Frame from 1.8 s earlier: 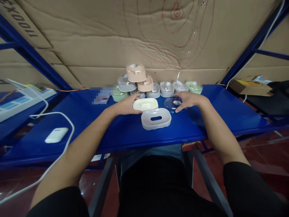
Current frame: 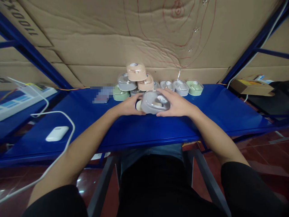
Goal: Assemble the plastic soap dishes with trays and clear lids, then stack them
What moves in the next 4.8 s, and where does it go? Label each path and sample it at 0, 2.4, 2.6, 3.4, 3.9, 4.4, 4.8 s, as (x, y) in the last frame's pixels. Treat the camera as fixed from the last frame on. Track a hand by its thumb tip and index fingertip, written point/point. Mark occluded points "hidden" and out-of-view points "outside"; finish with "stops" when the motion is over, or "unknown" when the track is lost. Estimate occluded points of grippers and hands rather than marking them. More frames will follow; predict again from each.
gray soap dish body: (155, 104) hidden (208, 88) stops
clear lid with sticker: (156, 100) hidden hidden (208, 84) stops
gray soap dish body: (168, 87) (168, 87) (168, 87) (170, 110) (155, 111) (149, 108) (149, 108)
clear lid with sticker: (168, 84) (168, 84) (168, 84) (170, 105) (155, 107) (173, 100) (170, 104)
cream soap dish tray: hidden hidden hidden hidden (156, 112) (149, 108) (148, 108)

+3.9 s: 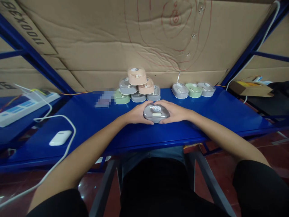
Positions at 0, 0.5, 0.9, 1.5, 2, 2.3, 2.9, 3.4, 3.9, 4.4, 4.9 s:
gray soap dish body: (156, 113) (150, 110) (150, 110) (153, 107) (157, 123) (158, 123) (157, 124) (153, 124) (153, 124) (162, 108) (160, 111)
clear lid with sticker: (156, 110) (173, 103) (171, 106) (179, 105) (179, 105) (173, 104) (157, 119) (153, 119) (153, 119) (163, 104) (160, 108)
cream soap dish tray: (157, 115) (150, 111) (149, 111) (151, 116) (146, 107) (147, 107) (146, 107) (146, 107) (146, 107) (158, 118) (161, 113)
left hand: (154, 125)/(155, 102) (148, 121)/(149, 102) (146, 121)/(148, 103) (149, 121)/(151, 97) (144, 116)/(145, 100) (144, 116)/(144, 100) (145, 116)/(145, 99) (145, 116)/(146, 100) (145, 116)/(146, 100) (156, 123)/(155, 100) (156, 122)/(155, 102)
right hand: (159, 124)/(151, 107) (171, 110)/(167, 95) (169, 117)/(165, 99) (153, 116)/(154, 100) (161, 134)/(153, 112) (171, 113)/(171, 97) (160, 131)/(150, 107) (155, 131)/(145, 109) (155, 134)/(145, 114) (163, 119)/(157, 96) (160, 122)/(154, 101)

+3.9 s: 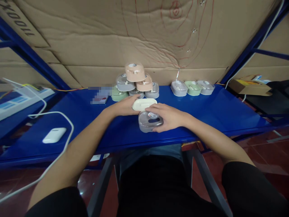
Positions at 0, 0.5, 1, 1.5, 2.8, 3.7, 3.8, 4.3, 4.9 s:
gray soap dish body: (151, 122) (160, 106) (158, 109) (161, 109) (166, 89) stops
clear lid with sticker: (151, 117) (161, 102) (158, 106) (161, 106) hidden (166, 85) stops
cream soap dish tray: (144, 104) (156, 116) (159, 111) (162, 111) hidden hidden hidden hidden hidden
peach soap dish body: (135, 73) (135, 73) (135, 73) (135, 73) (135, 73) (158, 103) (156, 108) (151, 109) (145, 108)
clear lid with sticker: (135, 68) (135, 68) (135, 68) (135, 68) (135, 68) (158, 97) (156, 105) (160, 103) (167, 105)
cream soap dish tray: hidden hidden hidden hidden hidden hidden (157, 109) (152, 109) (145, 108)
left hand: (143, 114)/(144, 97) (154, 121)/(153, 97) (154, 120)/(153, 99) (152, 114)/(152, 99) (152, 112)/(153, 107) (145, 115)/(148, 98) (146, 116)/(149, 98) (148, 117)/(149, 99) (140, 117)/(144, 103)
right hand: (153, 132)/(143, 112) (161, 117)/(156, 93) (158, 120)/(153, 98) (162, 122)/(160, 101) (142, 82)/(149, 72) (161, 107)/(154, 93) (161, 115)/(154, 100) (159, 113)/(155, 95) (163, 116)/(161, 96)

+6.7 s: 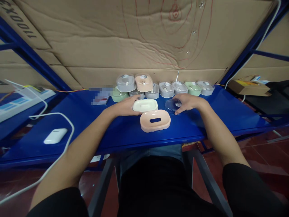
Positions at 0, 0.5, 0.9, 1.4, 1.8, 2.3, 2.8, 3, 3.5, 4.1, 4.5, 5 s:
peach soap dish body: (155, 121) (151, 121) (152, 120) (154, 113) (158, 110) (156, 110) (159, 111) (158, 110) (206, 76) (199, 80) (203, 82) (203, 82)
clear lid with sticker: (173, 105) (151, 118) (152, 116) (155, 109) (158, 107) (156, 107) (159, 108) (159, 106) (207, 74) (202, 77) stops
cream soap dish tray: (145, 105) (144, 105) (144, 105) (140, 107) (154, 118) (158, 113) (159, 112) (159, 110) hidden hidden hidden hidden
peach soap dish body: (144, 83) (144, 83) (144, 83) (144, 83) (144, 83) (144, 83) (144, 83) (144, 83) (144, 83) (144, 83) (141, 82) (153, 86)
clear lid with sticker: (144, 78) (144, 78) (144, 78) (144, 78) (144, 78) (144, 78) (144, 78) (144, 78) (144, 78) (144, 78) (141, 79) (154, 82)
left hand: (143, 115)/(143, 97) (143, 115)/(144, 100) (143, 114)/(144, 102) (144, 116)/(145, 98) (156, 122)/(155, 99) (157, 120)/(156, 101) (154, 120)/(154, 102) (149, 112)/(150, 98) (148, 108)/(148, 100) (150, 111)/(150, 102) (151, 111)/(150, 103) (147, 102)/(143, 94)
right hand: (175, 114)/(170, 102) (151, 131)/(146, 113) (151, 130)/(147, 112) (156, 129)/(148, 105) (157, 119)/(155, 100) (155, 122)/(152, 102) (166, 123)/(156, 101) (164, 120)/(154, 97) (199, 82)/(214, 72) (198, 76)/(211, 69) (137, 86)/(146, 77) (154, 92)/(158, 82)

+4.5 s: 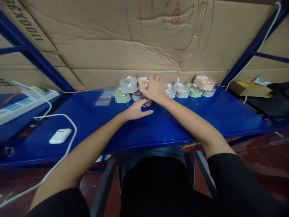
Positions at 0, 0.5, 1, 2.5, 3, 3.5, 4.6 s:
peach soap dish body: (144, 84) (156, 87) (158, 110) (156, 104) (159, 121) (159, 121) (156, 120)
clear lid with sticker: (144, 80) (157, 83) (158, 107) (183, 105) (183, 105) (175, 99) (156, 116)
cream soap dish tray: hidden hidden (159, 113) (146, 111) (146, 106) stops
left hand: (153, 112)/(152, 104) (149, 103)/(145, 95) (154, 122)/(154, 101) (148, 117)/(148, 96) (143, 114)/(143, 97) (144, 114)/(144, 100) (145, 114)/(144, 103)
right hand: (139, 87)/(148, 78) (156, 93)/(160, 83) (160, 122)/(153, 102) (157, 116)/(155, 96) (162, 121)/(158, 102) (172, 110)/(170, 95) (156, 128)/(150, 111)

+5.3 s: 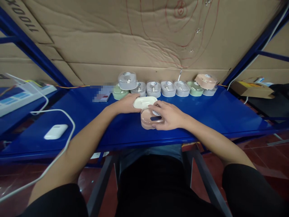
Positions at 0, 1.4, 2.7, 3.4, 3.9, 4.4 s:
peach soap dish body: (152, 119) (168, 112) (192, 82) stops
clear lid with sticker: (153, 115) (169, 108) (192, 77) stops
cream soap dish tray: (145, 102) (169, 112) hidden hidden hidden hidden
gray soap dish body: (154, 90) (154, 90) (154, 90) (155, 105) (154, 108) (147, 107)
clear lid with sticker: (154, 86) (154, 86) (154, 86) (155, 102) (156, 101) (168, 103)
left hand: (144, 111)/(143, 103) (155, 121)/(157, 100) (155, 120)/(157, 105) (154, 109)/(152, 101) (151, 120)/(151, 96) (143, 117)/(146, 100)
right hand: (153, 127)/(147, 109) (172, 122)/(163, 100) (167, 82)/(172, 75) (152, 111)/(152, 101) (154, 112)/(155, 94) (163, 116)/(163, 98)

